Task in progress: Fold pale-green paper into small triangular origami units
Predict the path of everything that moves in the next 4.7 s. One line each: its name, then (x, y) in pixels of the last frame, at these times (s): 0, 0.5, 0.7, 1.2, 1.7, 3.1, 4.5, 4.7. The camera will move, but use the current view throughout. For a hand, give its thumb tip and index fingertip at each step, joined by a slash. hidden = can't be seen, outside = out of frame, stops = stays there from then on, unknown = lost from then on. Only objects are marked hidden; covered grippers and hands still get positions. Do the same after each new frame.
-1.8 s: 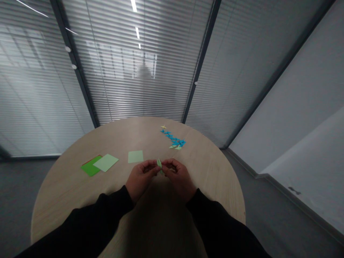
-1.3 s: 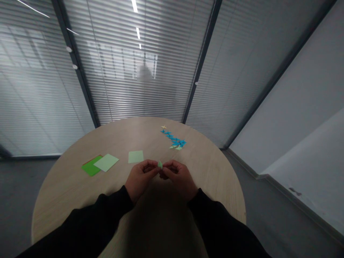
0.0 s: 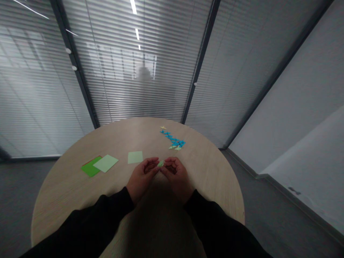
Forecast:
left hand: (160, 167)/(159, 161) (160, 167)/(159, 172) (163, 170)/(161, 171) (161, 171)/(160, 171) (159, 169)/(157, 169) (161, 167)/(159, 166) stops
right hand: (162, 168)/(166, 162) (162, 167)/(161, 165) (163, 166)/(163, 164) (165, 167)/(167, 165) (161, 170)/(163, 163) (161, 167)/(161, 168) (166, 164)/(166, 159) (162, 169)/(167, 158)

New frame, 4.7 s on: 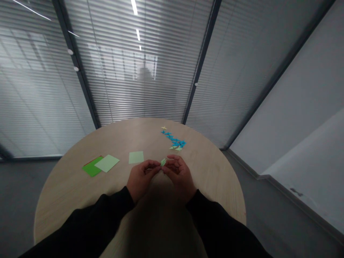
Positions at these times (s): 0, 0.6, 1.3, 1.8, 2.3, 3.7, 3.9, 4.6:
right hand: (162, 169)/(168, 158) (162, 168)/(164, 166) (163, 166)/(164, 167) (162, 167)/(165, 166) (162, 168)/(163, 165) (163, 168)/(164, 163) (164, 167)/(164, 163) (164, 170)/(160, 170)

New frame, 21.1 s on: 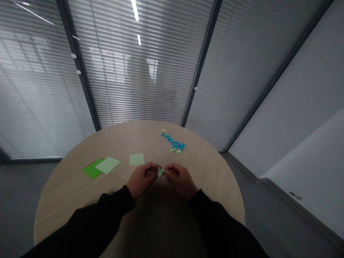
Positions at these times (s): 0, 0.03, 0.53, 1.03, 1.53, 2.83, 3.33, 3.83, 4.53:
small folded pale-green origami piece: (161, 172) (161, 172) (184, 153) stops
pale-green square paper sheet: (137, 160) (137, 160) (137, 160) (137, 160) (137, 160) (153, 168) (153, 163) stops
left hand: (159, 174)/(161, 169) (159, 173)/(161, 168) (155, 169)/(158, 166) (156, 171)/(160, 172) (153, 173)/(159, 173) (154, 171)/(152, 163) (152, 163)/(152, 157) (150, 161)/(149, 156) (150, 160)/(150, 160)
right hand: (163, 171)/(164, 172) (164, 171)/(164, 171) (189, 153)/(188, 154) (187, 152)/(186, 153) (191, 154)/(190, 153) (157, 171)/(158, 168) (159, 166)/(158, 163) (160, 167)/(156, 159) (158, 171)/(155, 166)

